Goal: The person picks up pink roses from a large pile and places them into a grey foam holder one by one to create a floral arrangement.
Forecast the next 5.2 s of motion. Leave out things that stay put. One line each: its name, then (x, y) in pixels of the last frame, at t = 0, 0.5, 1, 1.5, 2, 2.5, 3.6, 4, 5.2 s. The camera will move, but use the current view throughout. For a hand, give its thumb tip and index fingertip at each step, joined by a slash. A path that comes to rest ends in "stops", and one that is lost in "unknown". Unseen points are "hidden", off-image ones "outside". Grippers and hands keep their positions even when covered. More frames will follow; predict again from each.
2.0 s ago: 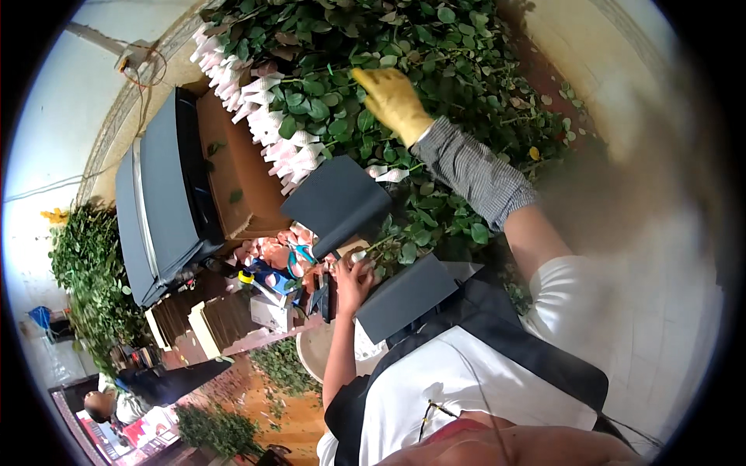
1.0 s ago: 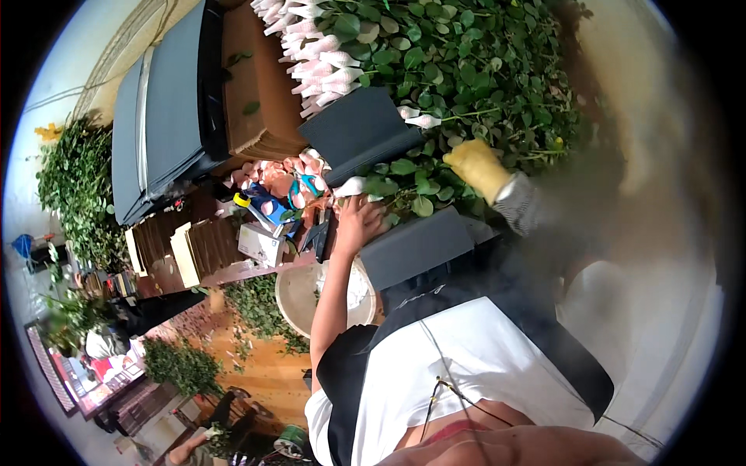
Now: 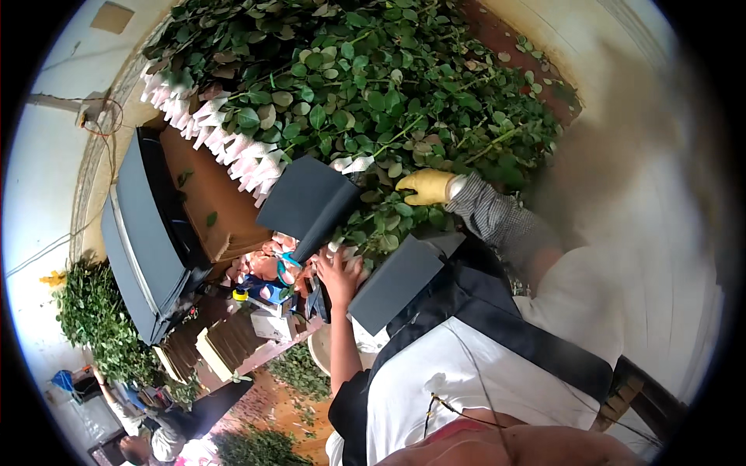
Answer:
white mesh bud sleeves: hidden hidden hidden hidden hidden hidden (353, 266) (345, 267) (339, 240)
pink rose with leafy stem: (297, 99) (301, 93) (278, 160) (364, 202) (385, 209) (380, 209) hidden hidden hidden
left hand: (358, 261)/(340, 247) (357, 263)/(340, 249) (358, 264)/(342, 247) (366, 259)/(345, 246) (362, 259)/(343, 248) (357, 267)/(340, 254) (345, 271)/(345, 275) (337, 275)/(337, 279) (336, 243)/(334, 249)
right hand: (403, 197)/(396, 185) (329, 90)/(322, 77) (304, 124)/(293, 128) (407, 161)/(389, 162) (416, 183)/(406, 175) (415, 173)/(404, 159) (386, 242)/(382, 233) (381, 240)/(378, 232) (365, 223)/(368, 216)

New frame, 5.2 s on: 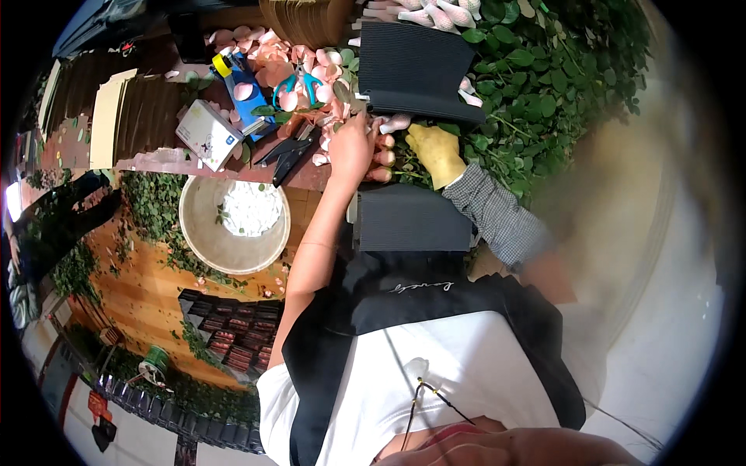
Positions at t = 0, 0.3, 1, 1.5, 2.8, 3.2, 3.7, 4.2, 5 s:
white mesh bud sleeves: (382, 125) (327, 139) (219, 228) hidden hidden hidden hidden hidden hidden
left hand: (377, 124)/(365, 126) (325, 134)/(321, 141) (242, 221)/(208, 212) (359, 151)/(351, 148) (377, 178)/(376, 165) (371, 140)/(358, 125) (378, 142)/(362, 127) (378, 143)/(361, 124) (374, 152)/(368, 148)
right hand: (407, 137)/(413, 135) (409, 131)/(414, 126) (410, 132)/(413, 117) (396, 164)/(406, 157) (395, 145)/(395, 132) (401, 153)/(400, 135) (402, 147)/(403, 127) (396, 154)/(394, 130) (387, 137)/(389, 121)

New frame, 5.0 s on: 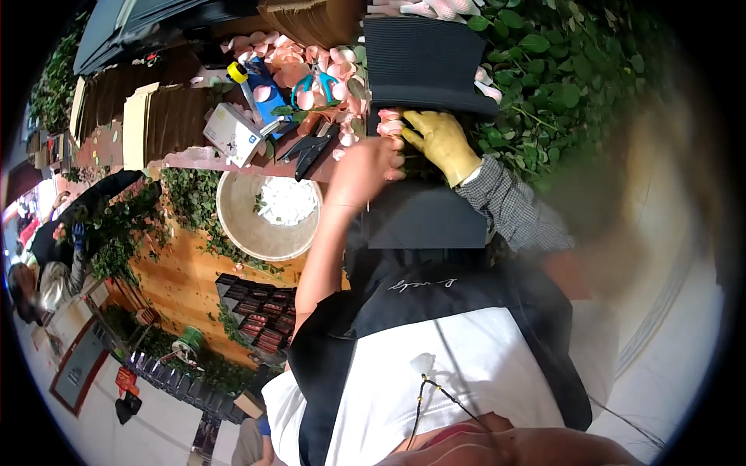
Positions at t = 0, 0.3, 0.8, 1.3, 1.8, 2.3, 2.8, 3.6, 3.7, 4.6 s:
dark grey corrugated wrapping sheet: (427, 142) (427, 142) (448, 119) (434, 159) (430, 158) (427, 166) (426, 165) (413, 140) (412, 142) (426, 146)
small brown cardboard card: hidden hidden hidden (139, 122) (137, 119) (390, 155) (402, 144) (404, 143) (402, 143) (437, 151)
left hand: (386, 148)/(382, 143) (423, 162)/(399, 147) (418, 156)/(403, 141) (307, 161)/(304, 147) (152, 128)/(118, 134) (383, 140)/(382, 149) (385, 139)/(374, 143) (423, 229)/(420, 202) (424, 230)/(418, 213) (408, 165)/(397, 158)
right hand: (402, 132)/(404, 116) (437, 125)/(428, 98) (551, 92)/(540, 63) (417, 152)/(398, 120) (415, 161)/(398, 122) (414, 156)/(403, 127) (407, 169)/(403, 122) (401, 171)/(398, 123) (401, 172)/(399, 123) (558, 13)/(560, 13)

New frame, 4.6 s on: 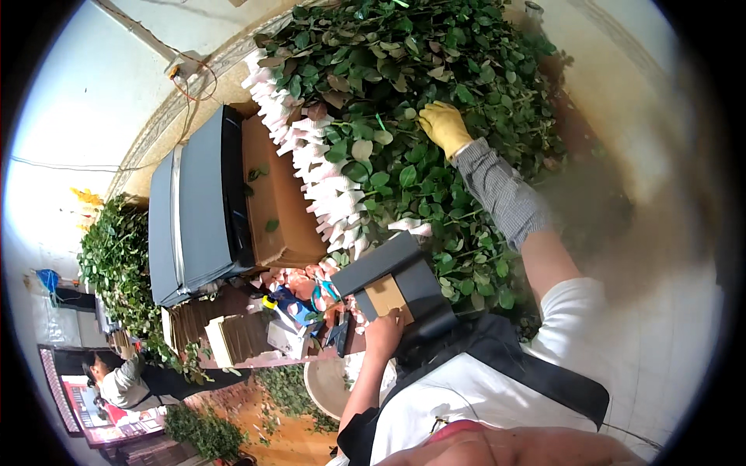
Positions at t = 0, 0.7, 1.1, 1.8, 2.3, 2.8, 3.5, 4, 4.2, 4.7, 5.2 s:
pink rose with leafy stem: (402, 122) (459, 47) (444, 271) (458, 216) (453, 224) hidden hidden hidden hidden hidden hidden
pink rose with leafy stem: hidden hidden hidden hidden (477, 215) (448, 279) (442, 291) stops
pink rose with leafy stem: hidden hidden hidden hidden hidden hidden hidden hidden (343, 70) (346, 59) (353, 150)
left hand: (404, 314)/(397, 313) (405, 316)/(398, 312) (381, 302)/(387, 302) (380, 303)/(387, 297) (383, 305)/(386, 298) (367, 309)/(368, 302) (394, 322)/(388, 308) (398, 319)/(387, 308) (400, 320)/(390, 309) (402, 324)/(393, 313) (401, 318)/(392, 307)
right hand: (420, 117)/(423, 113) (475, 62)/(472, 60) (473, 254)/(477, 255) (471, 212)/(469, 205) (493, 212)/(487, 194) (483, 271)/(487, 272) (469, 286)/(467, 279) (455, 226)/(444, 205) (381, 124)/(369, 98) (379, 53)/(369, 46) (402, 111)/(394, 108)

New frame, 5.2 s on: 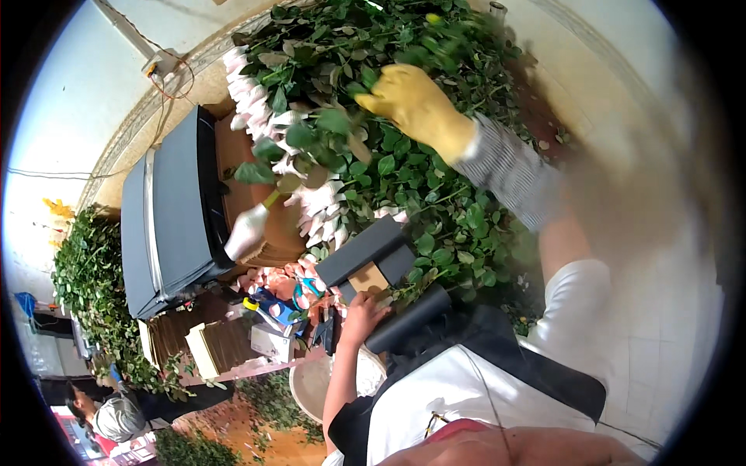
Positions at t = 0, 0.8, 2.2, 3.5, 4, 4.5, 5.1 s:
pink rose with leafy stem: (332, 137) (421, 269) hidden hidden hidden hidden hidden
pink rose with leafy stem: hidden hidden (605, 154) (433, 267) hidden hidden hidden
pink rose with leafy stem: hidden hidden hidden hidden (315, 51) (324, 108) (421, 267)
right hand: (380, 97)/(372, 95) (427, 203)/(410, 189) (602, 172)/(608, 158) (468, 255)/(458, 237) (348, 54)/(333, 37) (371, 91)/(358, 89) (455, 251)/(446, 251)

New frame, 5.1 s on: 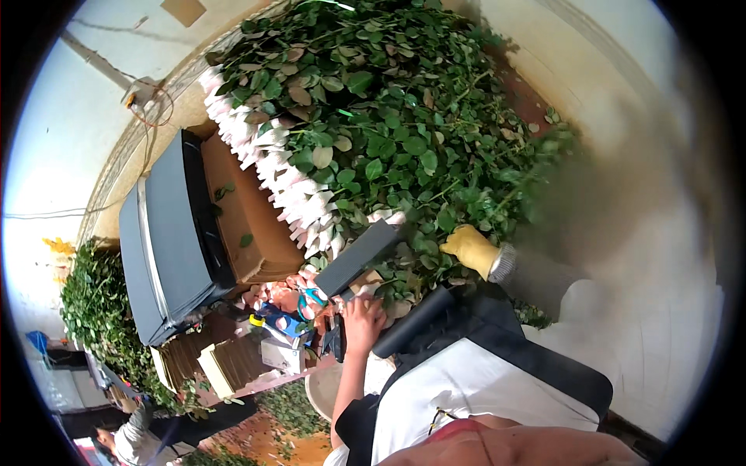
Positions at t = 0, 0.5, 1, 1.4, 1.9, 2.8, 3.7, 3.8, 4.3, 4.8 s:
pink rose with leafy stem: hidden (343, 125) (377, 194) (408, 251) (414, 271) hidden hidden hidden hidden hidden
pink rose with leafy stem: hidden hidden hidden hidden (406, 126) (433, 176) (419, 263) hidden hidden hidden
pink rose with leafy stem: hidden hidden hidden hidden hidden hidden (401, 179) (387, 179) (384, 192) (384, 192)
left hand: (381, 314)/(378, 300) (379, 317)/(375, 303) (379, 318)/(368, 294) (377, 318)/(364, 293) (376, 317)/(363, 291) (378, 316)/(361, 289) (375, 319)/(365, 295) (377, 317)/(367, 292) stops
right hand: (452, 246)/(443, 247) (371, 145)/(363, 125) (408, 173)/(392, 177) (429, 229)/(421, 230) (445, 116)/(434, 101) (514, 114)/(497, 102) (450, 178)/(444, 164) (418, 174)/(414, 164) (312, 41)/(300, 25) (342, 20)/(333, 16)

